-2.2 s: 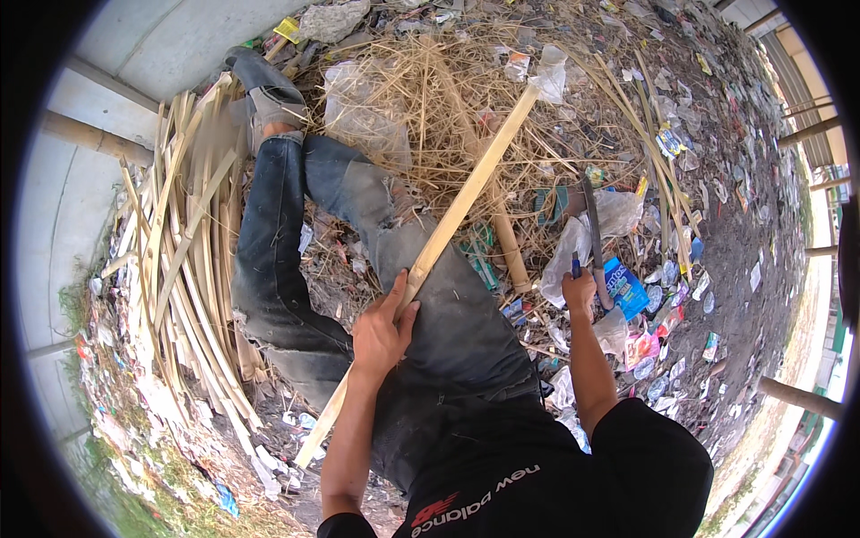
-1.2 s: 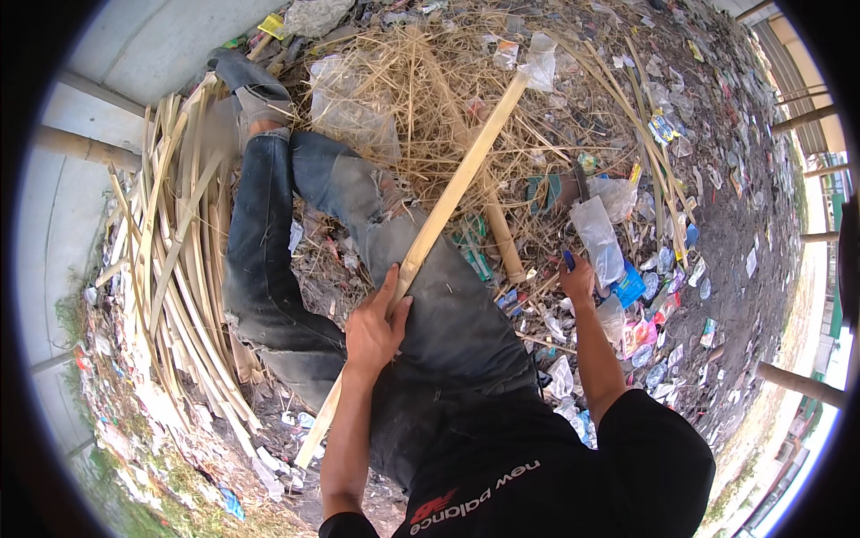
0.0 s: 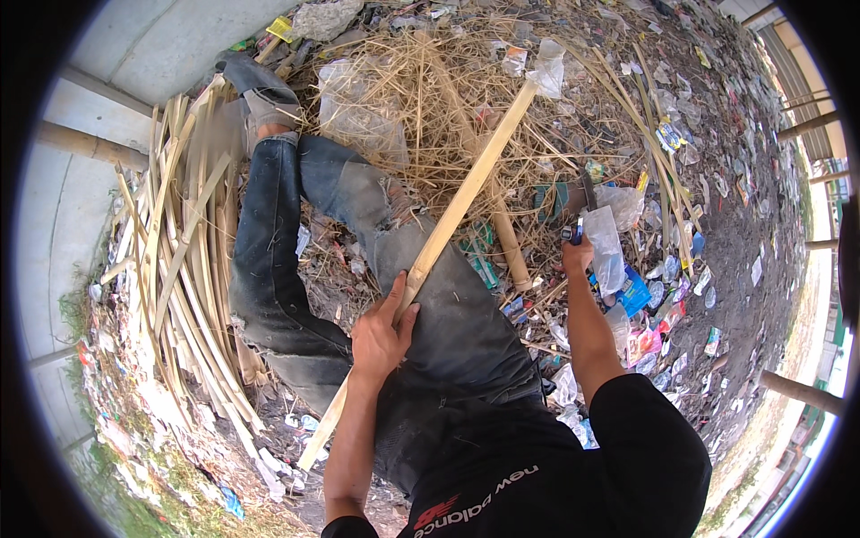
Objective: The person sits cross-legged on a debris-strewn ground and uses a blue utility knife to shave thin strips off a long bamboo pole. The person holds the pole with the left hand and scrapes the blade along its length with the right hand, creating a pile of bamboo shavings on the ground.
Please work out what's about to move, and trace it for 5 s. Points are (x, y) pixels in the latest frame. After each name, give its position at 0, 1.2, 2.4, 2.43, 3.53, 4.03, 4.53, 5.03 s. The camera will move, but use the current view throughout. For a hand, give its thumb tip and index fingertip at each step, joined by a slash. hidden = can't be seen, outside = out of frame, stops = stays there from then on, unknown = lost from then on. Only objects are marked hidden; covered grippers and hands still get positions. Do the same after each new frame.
long flat bamboo strip: (422, 268) (420, 275) (423, 289) (424, 289) (378, 369) (361, 360) (338, 337) (320, 310)
blue utility knife: (578, 231) (553, 246) (446, 280) (447, 280) (510, 222) (405, 242) (368, 244) (340, 254)
left hand: (415, 308)/(399, 273) (418, 306)/(401, 271) (415, 312)/(405, 308) (414, 314)/(404, 309) (375, 415)/(362, 392) (373, 387)/(352, 354) (354, 372)/(332, 342) (341, 353)/(320, 317)
right hand: (565, 238)/(572, 236) (546, 250)/(550, 248) (438, 291)/(468, 288) (437, 291)/(467, 289) (500, 191)/(474, 196) (387, 255)/(395, 261) (348, 268)/(373, 257) (321, 293)/(346, 275)

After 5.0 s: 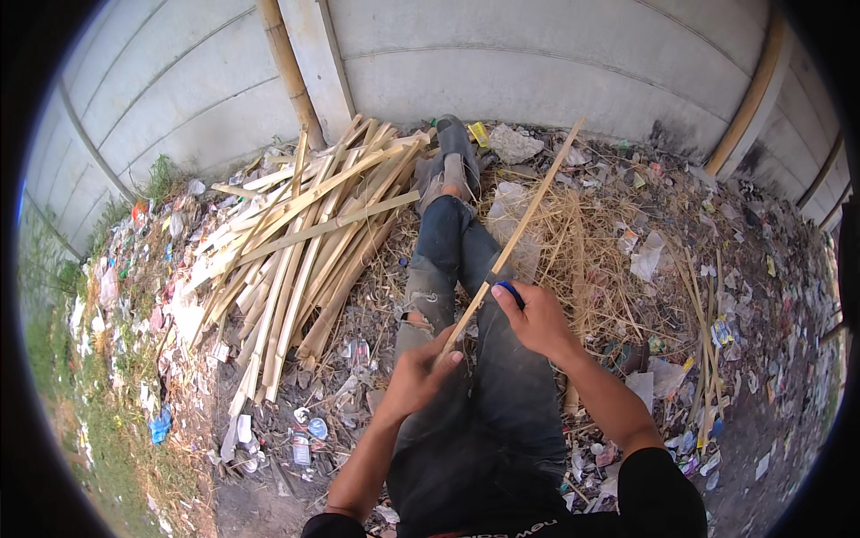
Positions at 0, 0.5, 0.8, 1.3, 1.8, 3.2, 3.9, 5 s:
long flat bamboo strip: (465, 320) (494, 340) (498, 385) (470, 406) (436, 334) (498, 215) (421, 243) (481, 192)
blue utility knife: (509, 291) (521, 339) (518, 377) (499, 396) (464, 320) (519, 229) (454, 268) (495, 209)
left hand: (462, 356)/(456, 327) (492, 373)/(481, 342) (496, 405)/(488, 379) (473, 430)/(468, 396) (447, 377)/(434, 325) (507, 256)/(492, 225) (429, 278)/(418, 250) (479, 215)/(473, 195)
right hand: (488, 304)/(496, 310) (504, 344)/(520, 344) (509, 378)/(520, 400) (473, 399)/(492, 395) (433, 342)/(474, 331) (502, 225)/(515, 262) (425, 253)/(466, 294) (486, 209)/(499, 225)

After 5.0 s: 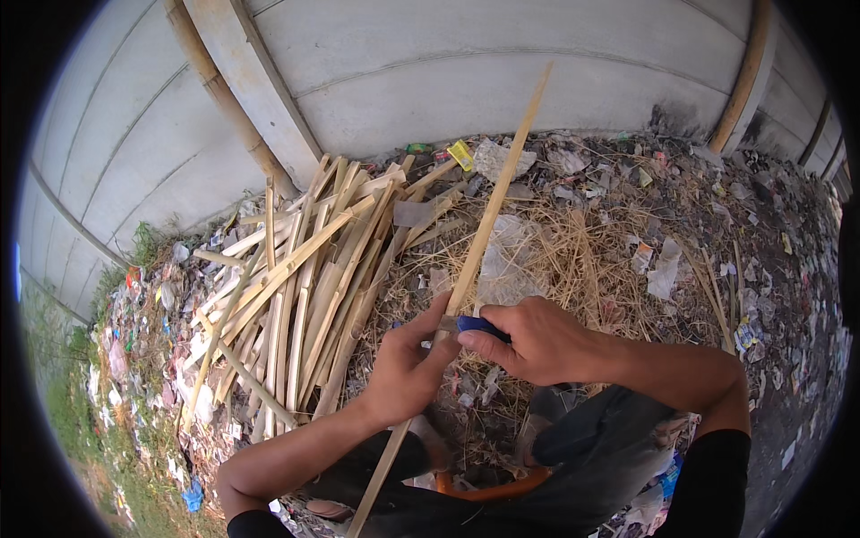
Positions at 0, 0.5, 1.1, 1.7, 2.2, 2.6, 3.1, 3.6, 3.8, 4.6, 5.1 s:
long flat bamboo strip: (457, 299) (481, 320) (450, 344) (390, 431) (323, 509) (310, 496) (384, 431) (418, 399) (436, 413) (471, 432) (437, 456)
blue utility knife: (477, 325) (575, 229) (515, 295) (609, 372) hidden hidden (521, 382) (492, 382) (480, 426) (480, 448) (576, 342)
left hand: (456, 341)/(448, 298) (457, 381)/(460, 344) (445, 368)/(458, 362) (378, 477)/(393, 449) outside/(342, 519) outside/(331, 506) (396, 490)/(395, 458) (425, 433)/(422, 401) (443, 441)/(436, 409) (462, 476)/(462, 452) (437, 482)/(432, 460)
right hand: (463, 340)/(486, 337) (566, 230)/(577, 259) (505, 306)/(523, 319) (603, 390)/(606, 396) unknown

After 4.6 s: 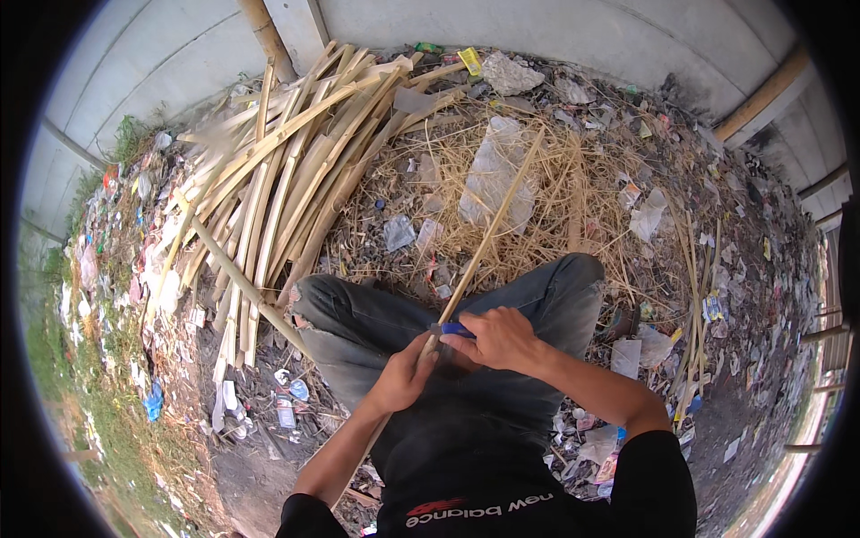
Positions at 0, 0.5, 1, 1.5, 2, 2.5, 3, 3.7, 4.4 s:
long flat bamboo strip: (447, 311) (409, 334) (423, 320) (419, 317) (405, 322) (436, 302) (420, 299) (411, 299) (421, 326)
blue utility knife: (456, 330) (564, 236) (456, 291) (457, 299) (601, 194) (561, 163) (481, 232) (439, 276) (577, 198)
left hand: (433, 359)/(435, 334) (406, 363)/(403, 339) (418, 347)/(415, 314) (400, 364)/(398, 332) (367, 389)/(367, 362) (394, 380)/(402, 358) (411, 322)/(410, 329) (403, 317)/(391, 332) (398, 351)/(385, 367)
right hand: (455, 320)/(475, 319) (560, 242)/(557, 265) (445, 308)/(464, 308) (454, 305)/(476, 305) (609, 159)/(586, 178) (531, 157)/(515, 172) (463, 238)/(471, 240) (428, 286)/(450, 279) (560, 192)/(554, 212)

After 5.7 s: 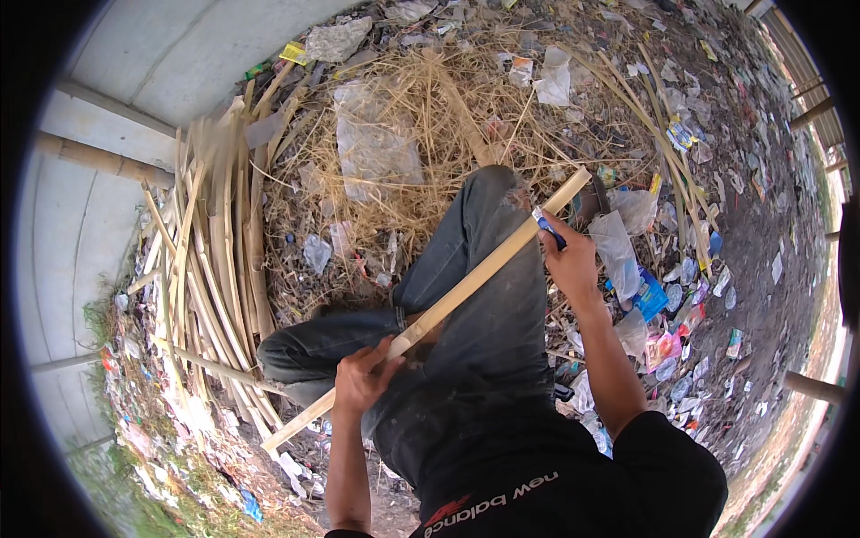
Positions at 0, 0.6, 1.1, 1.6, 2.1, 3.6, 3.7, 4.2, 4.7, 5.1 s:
long flat bamboo strip: (423, 324) (440, 319) (451, 316) (457, 311) (461, 301) (472, 306) stops
blue utility knife: (548, 229) (519, 261) (524, 262) (529, 259) (488, 305) (490, 279) (490, 280) (544, 235) (508, 302) (504, 299)
left hand: (399, 362)/(390, 337) (431, 343)/(419, 320) (447, 335)/(438, 314) (454, 329)/(444, 310) (461, 321)/(450, 295) (464, 327)/(457, 298) stops
right hand: (544, 234)/(545, 213) (515, 268)/(510, 246) (518, 265)/(514, 242) (523, 264)/(532, 255) (487, 311)/(495, 302) (480, 287)/(504, 285) (482, 291)/(500, 284) (544, 242)/(546, 249) (503, 305)/(521, 312) (496, 309)/(518, 316)

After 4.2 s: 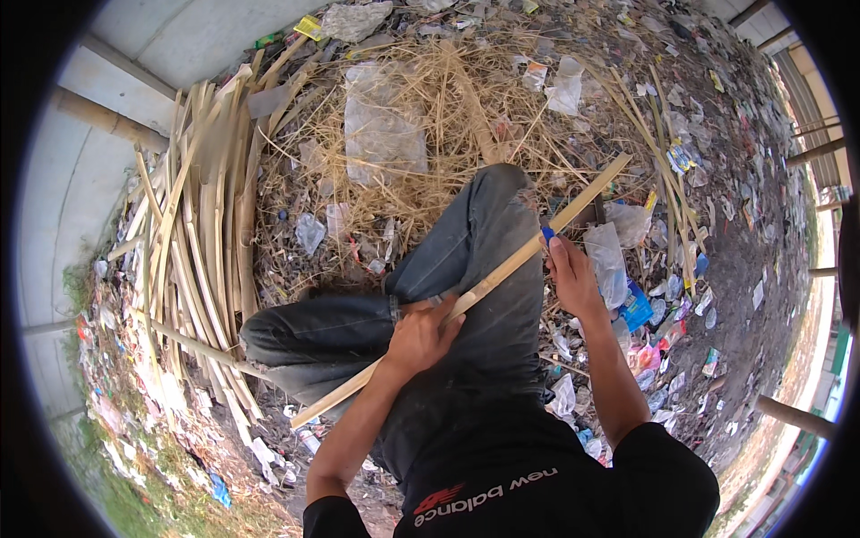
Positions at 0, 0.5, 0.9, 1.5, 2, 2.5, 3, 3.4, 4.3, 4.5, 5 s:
long flat bamboo strip: (465, 301) (469, 301) (464, 301) (404, 358) (356, 413) (424, 333) (473, 296) (444, 320) (374, 379) (400, 344) (419, 328)
blue utility knife: (548, 237) (505, 299) (501, 296) (504, 296) (536, 278) (568, 259) (505, 294) (487, 311) (662, 198) (629, 183) (566, 228)
left hand: (460, 321)/(451, 295) (463, 320)/(452, 296) (460, 320)/(448, 294) (389, 389)/(380, 363) (313, 453)/(307, 435) (416, 352)/(405, 333) (468, 308)/(459, 298) (431, 344)/(422, 325) (340, 418)/(342, 410) (369, 374)/(373, 369) (398, 350)/(393, 336)
right hand: (548, 243)/(548, 251) (502, 302)/(516, 311) (493, 305)/(513, 314) (499, 296)/(513, 309) (640, 230)/(635, 249) (565, 258)/(570, 276) (499, 298)/(517, 311) (478, 316)/(501, 320) (660, 191)/(657, 210) (626, 177)/(623, 193) (544, 234)/(555, 220)

